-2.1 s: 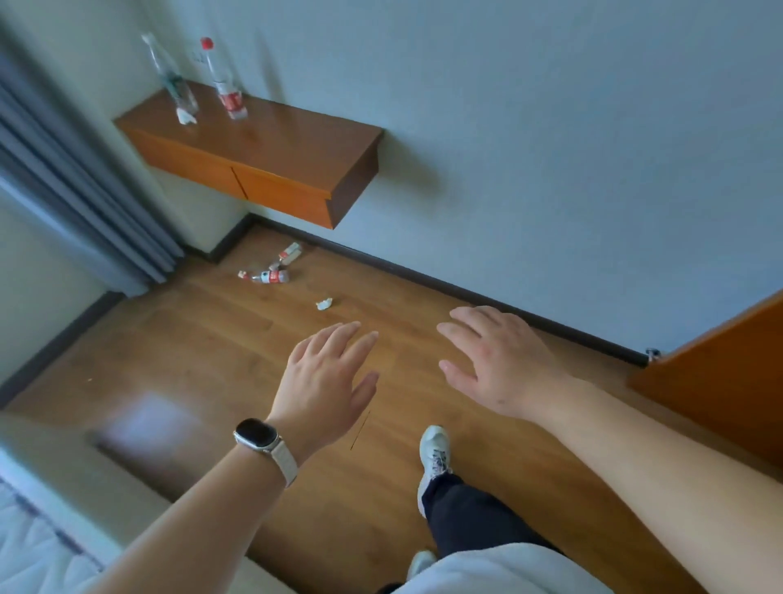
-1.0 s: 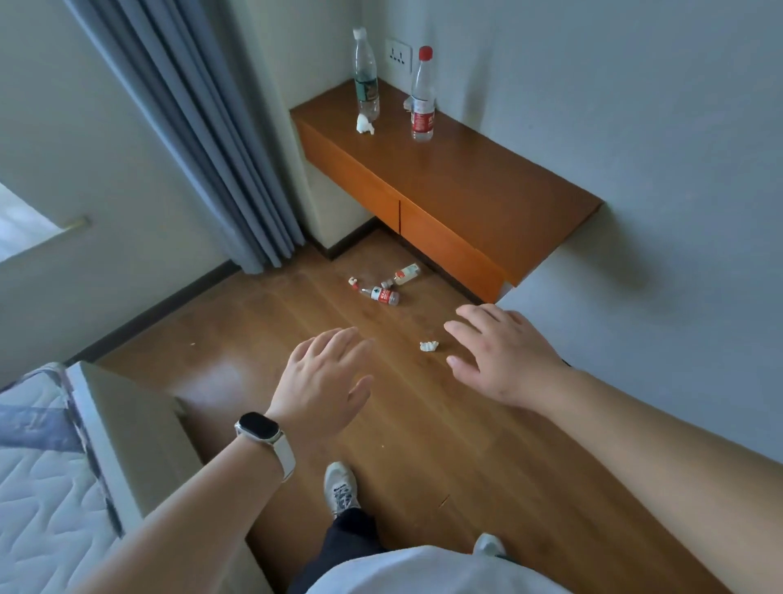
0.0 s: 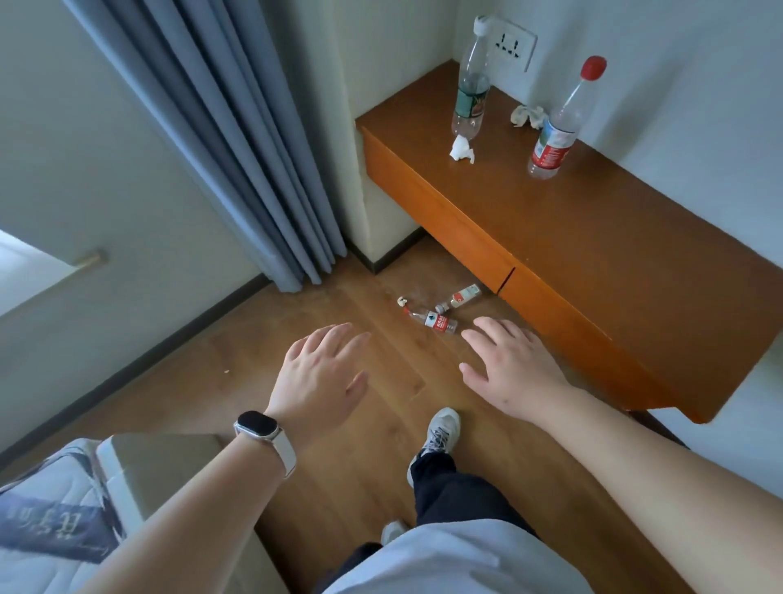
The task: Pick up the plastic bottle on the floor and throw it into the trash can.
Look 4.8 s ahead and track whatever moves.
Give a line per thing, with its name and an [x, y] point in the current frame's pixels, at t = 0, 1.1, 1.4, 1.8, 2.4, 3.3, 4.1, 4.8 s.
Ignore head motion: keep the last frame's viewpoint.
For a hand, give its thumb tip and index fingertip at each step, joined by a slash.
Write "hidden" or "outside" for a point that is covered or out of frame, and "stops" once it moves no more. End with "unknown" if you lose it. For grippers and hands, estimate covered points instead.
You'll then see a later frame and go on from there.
red-capped water bottle with red and white label: [434, 321] [434, 321] [434, 321] [436, 322] [425, 326] [364, 287] [343, 195] [459, 203]
white-capped square plastic bottle: [460, 298] [460, 298] [460, 298] [459, 300] [458, 305] [416, 281] [418, 212] [508, 298]
left hand: [363, 380]/[362, 340] [403, 326]/[405, 314] [415, 321]/[418, 308] [426, 324]/[429, 309] [415, 331]/[419, 317] [360, 304]/[349, 284] [341, 216]/[328, 194] [429, 229]/[441, 200]
right hand: [464, 364]/[468, 334] [433, 317]/[441, 308] [440, 310]/[449, 303] [458, 313]/[455, 294] [454, 312]/[457, 297] [407, 288]/[422, 269] [400, 218]/[425, 195] [470, 289]/[530, 288]

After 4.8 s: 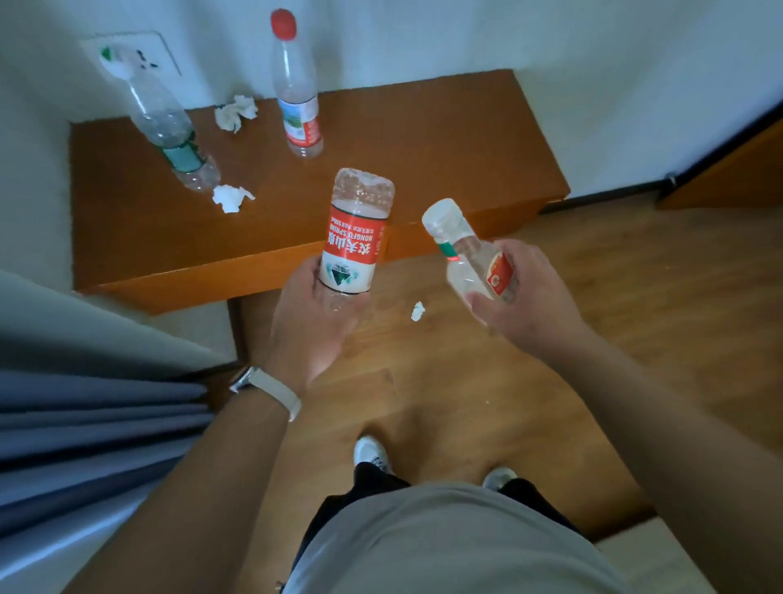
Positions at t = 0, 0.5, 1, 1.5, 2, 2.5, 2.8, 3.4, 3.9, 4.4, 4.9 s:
red-capped water bottle with red and white label: [351, 245] [666, 296] outside outside outside outside outside outside outside outside outside
white-capped square plastic bottle: [476, 263] [736, 357] outside outside outside outside outside outside outside outside outside
left hand: [375, 294]/[342, 261] [635, 341]/[615, 286] outside outside outside outside outside outside outside outside outside
right hand: [462, 292]/[491, 240] [725, 382]/[771, 349] outside outside outside outside outside outside outside outside outside

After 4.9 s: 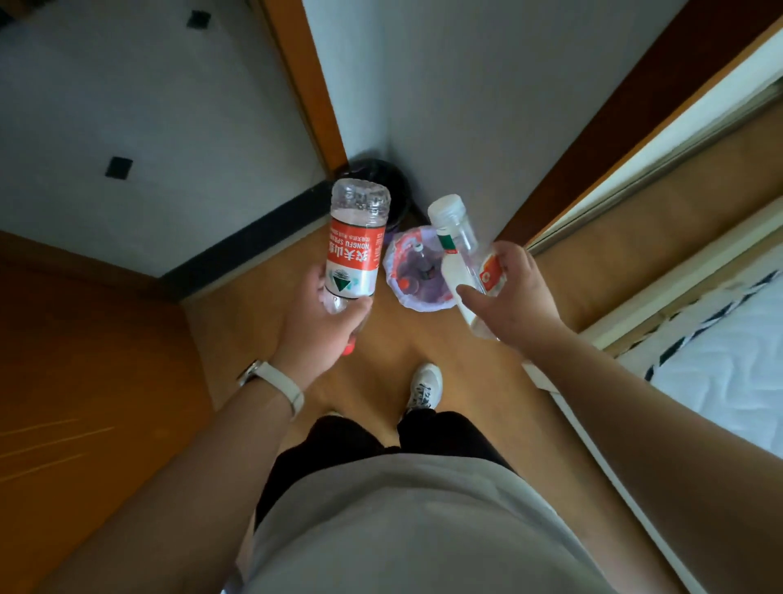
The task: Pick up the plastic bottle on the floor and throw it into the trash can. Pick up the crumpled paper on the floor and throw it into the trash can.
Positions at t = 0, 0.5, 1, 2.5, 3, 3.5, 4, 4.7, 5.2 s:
red-capped water bottle with red and white label: [354, 255] [372, 199] [390, 198] [420, 283] [420, 283] [420, 283] hidden hidden hidden
white-capped square plastic bottle: [469, 268] [467, 246] [441, 237] [424, 259] [424, 259] [424, 259] hidden hidden hidden
left hand: [367, 304]/[352, 276] [372, 237]/[363, 210] [389, 222]/[382, 202] [388, 182]/[394, 176] [401, 152]/[430, 133] [577, 334]/[644, 308] outside outside outside
right hand: [460, 287]/[489, 251] [451, 258]/[487, 240] [425, 242]/[457, 235] [432, 220]/[449, 210] [456, 210]/[497, 201] [635, 487]/[705, 472] outside outside unknown

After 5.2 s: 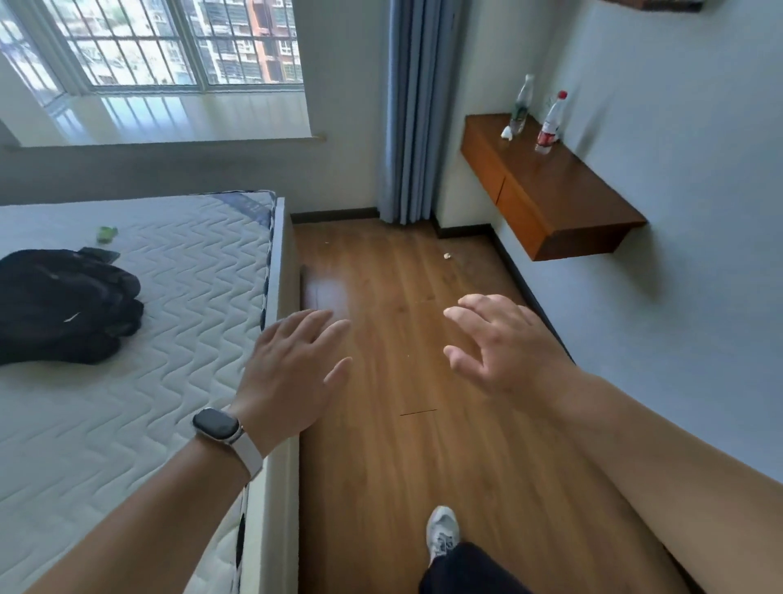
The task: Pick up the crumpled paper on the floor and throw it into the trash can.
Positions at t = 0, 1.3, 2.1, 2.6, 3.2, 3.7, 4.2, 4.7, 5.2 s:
left hand: [345, 362]/[339, 329] [443, 193]/[445, 183] [391, 148]/[397, 139] [428, 132]/[434, 133] [457, 129]/[463, 131] [455, 160]/[461, 165] [449, 226]/[456, 225] [445, 261]/[449, 258] [446, 261]/[450, 259]
right hand: [450, 345]/[450, 316] [498, 202]/[501, 204] [441, 151]/[451, 153] [460, 144]/[468, 151] [479, 132]/[487, 140] [465, 166]/[474, 175] [461, 241]/[469, 247] [466, 300]/[474, 304] [470, 313]/[478, 316]

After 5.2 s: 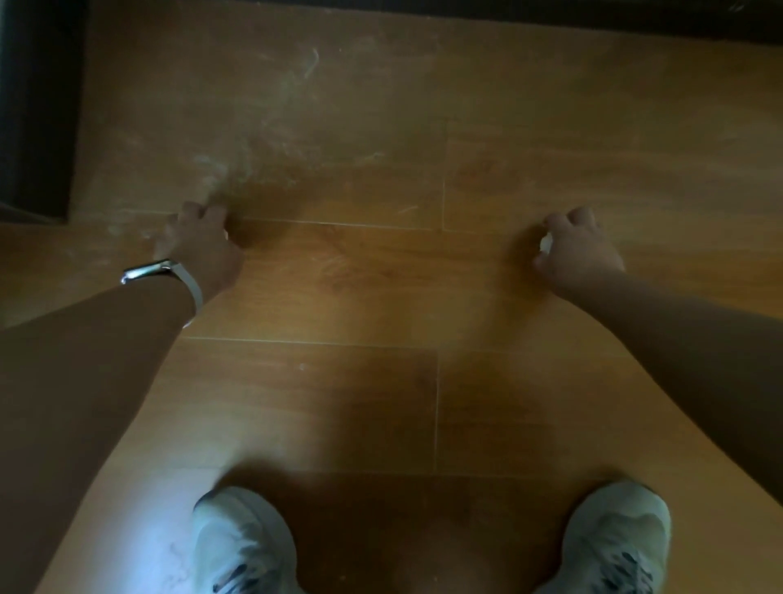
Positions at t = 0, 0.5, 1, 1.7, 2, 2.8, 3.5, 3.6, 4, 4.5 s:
small crumpled white paper: [225, 233] [267, 268] hidden hidden hidden hidden hidden hidden hidden hidden
larger crumpled white paper: [547, 242] [520, 262] hidden hidden hidden hidden hidden hidden hidden hidden
left hand: [227, 243]/[219, 219] [277, 272]/[270, 248] unknown
right hand: [544, 254]/[553, 228] [520, 269]/[524, 246] unknown

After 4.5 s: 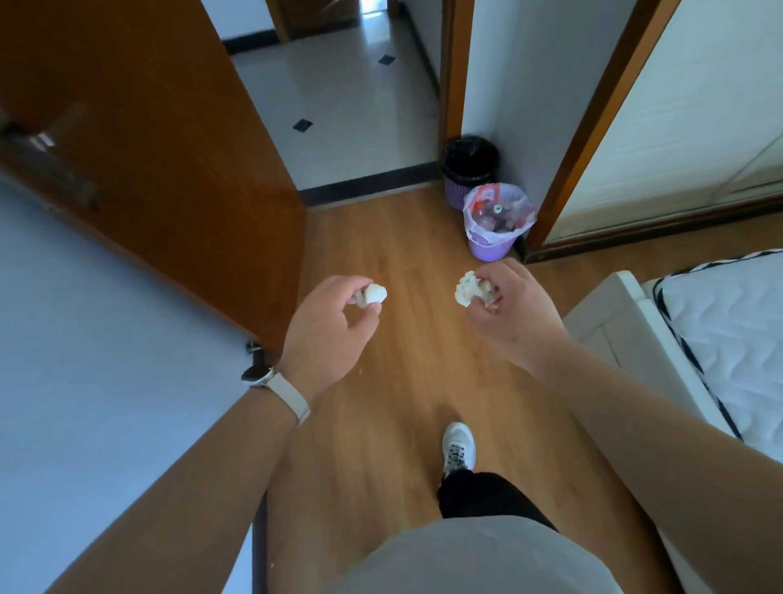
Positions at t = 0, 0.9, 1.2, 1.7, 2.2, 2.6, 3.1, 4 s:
small crumpled white paper: [371, 294] [342, 100] [328, 57] [365, 29] outside [450, 1] [460, 70] [466, 154]
larger crumpled white paper: [473, 289] [409, 106] [379, 55] [408, 35] [466, 4] [480, 16] [478, 69] [466, 138]
left hand: [375, 305]/[375, 285] [342, 104]/[344, 94] [326, 62]/[329, 52] [363, 31]/[366, 26] outside outside [459, 68]/[465, 71] [466, 151]/[473, 150]
right hand: [470, 301]/[472, 280] [404, 113]/[410, 96] [378, 61]/[381, 51] [409, 39]/[411, 34] [465, 11]/[469, 4] [479, 23]/[485, 21] [475, 77]/[484, 77] [472, 159]/[481, 161]

